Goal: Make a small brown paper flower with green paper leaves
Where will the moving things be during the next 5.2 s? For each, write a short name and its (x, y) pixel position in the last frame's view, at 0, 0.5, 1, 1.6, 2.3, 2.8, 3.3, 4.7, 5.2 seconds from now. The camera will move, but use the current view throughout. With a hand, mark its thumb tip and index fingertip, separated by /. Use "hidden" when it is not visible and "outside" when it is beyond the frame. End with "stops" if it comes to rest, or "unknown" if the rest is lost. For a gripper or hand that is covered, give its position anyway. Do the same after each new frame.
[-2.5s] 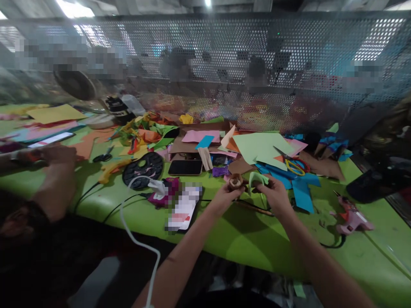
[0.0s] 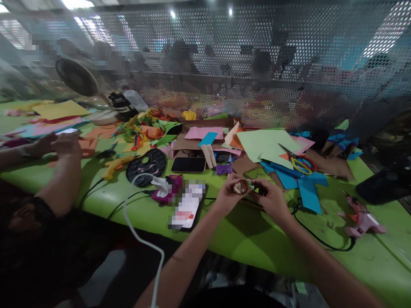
light green paper leaves: (253, 185) (261, 181) (261, 183) (261, 184) (257, 185) (252, 186) (249, 181) stops
right hand: (250, 191)/(249, 185) (257, 185)/(261, 183) (255, 187)/(260, 185) (254, 187)/(263, 188) (259, 184)/(254, 188) (256, 185)/(253, 189) (258, 185)/(255, 179) (255, 190)/(254, 192) (256, 189)/(255, 191)

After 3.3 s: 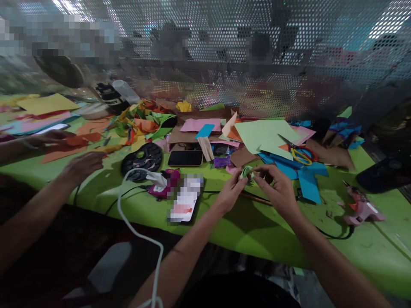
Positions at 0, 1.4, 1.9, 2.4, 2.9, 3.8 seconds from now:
light green paper leaves: (247, 174) (247, 174) (247, 174) (246, 176) (251, 181) (251, 182)
left hand: (247, 177)/(250, 169) (249, 179)/(252, 172) (249, 178)/(252, 175) (249, 180)/(254, 176) (252, 186)/(249, 185) (255, 189)/(250, 186)
right hand: (256, 177)/(253, 172) (253, 183)/(252, 185) (254, 182)/(253, 183) (256, 181)/(252, 181) (258, 176)/(255, 174) (258, 176)/(256, 176)

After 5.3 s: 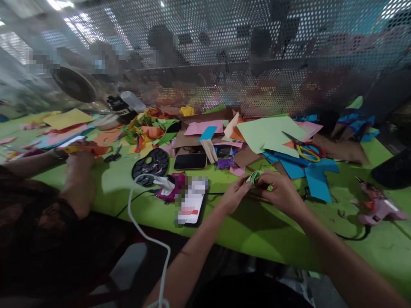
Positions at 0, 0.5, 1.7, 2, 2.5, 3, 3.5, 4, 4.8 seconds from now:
right hand: (254, 189)/(261, 193) (256, 189)/(260, 194) (255, 190)/(252, 194) (258, 190)/(254, 194) (260, 188)/(255, 191) (258, 188)/(255, 191) (256, 189)/(257, 192) (256, 187)/(256, 189) (257, 179)/(265, 184)

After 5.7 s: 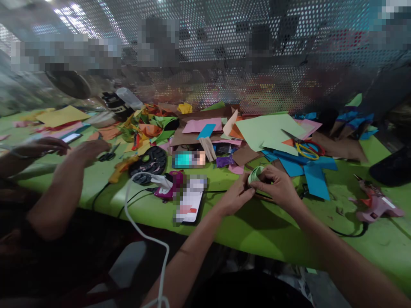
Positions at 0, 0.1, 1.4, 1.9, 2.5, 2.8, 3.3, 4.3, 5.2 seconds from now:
left hand: (256, 189)/(258, 177) (256, 190)/(259, 177) (253, 181)/(258, 171) (253, 179)/(257, 170) (251, 177)/(254, 170) (252, 182)/(257, 171) (254, 187)/(259, 173) (250, 183)/(257, 173) (250, 182)/(255, 172)
right hand: (252, 182)/(263, 188) (252, 182)/(263, 188) (254, 182)/(255, 188) (255, 183)/(256, 189) (257, 183)/(254, 191) (257, 183)/(254, 189) (257, 183)/(253, 189) (258, 181)/(255, 187) (259, 181)/(254, 181)

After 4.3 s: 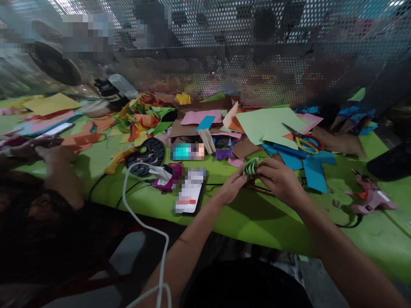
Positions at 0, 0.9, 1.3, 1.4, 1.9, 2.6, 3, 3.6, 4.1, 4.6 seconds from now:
right hand: (258, 174)/(254, 179) (258, 174)/(254, 174) (258, 175)/(257, 178) (259, 174)/(257, 179) (257, 174)/(253, 173) (259, 172)/(256, 167) (258, 173)/(254, 169) (255, 173)/(253, 173) stops

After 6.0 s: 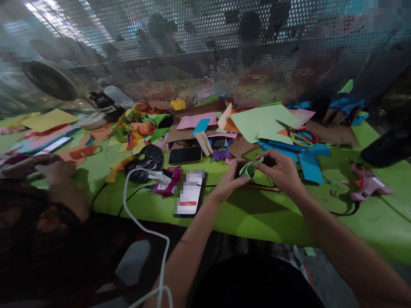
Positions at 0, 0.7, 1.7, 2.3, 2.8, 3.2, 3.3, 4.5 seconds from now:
brown rolled paper flower: (242, 170) (248, 173) (243, 173) (241, 172) (247, 171) (249, 171) stops
light green paper leaves: (250, 168) (257, 156) stops
pink hot glue gun: hidden hidden hidden hidden (371, 183) hidden hidden (271, 186)
left hand: (250, 178)/(248, 164) (254, 181)/(252, 169) (243, 179)/(246, 173) (242, 174)/(244, 166) (244, 173)/(247, 166) (245, 176)/(249, 167) (245, 176)/(249, 168) (247, 172)/(250, 168)
right hand: (254, 164)/(257, 162) (263, 156)/(267, 151) (248, 177)/(243, 176) (335, 160)/(336, 156) (355, 182)/(366, 194) unknown

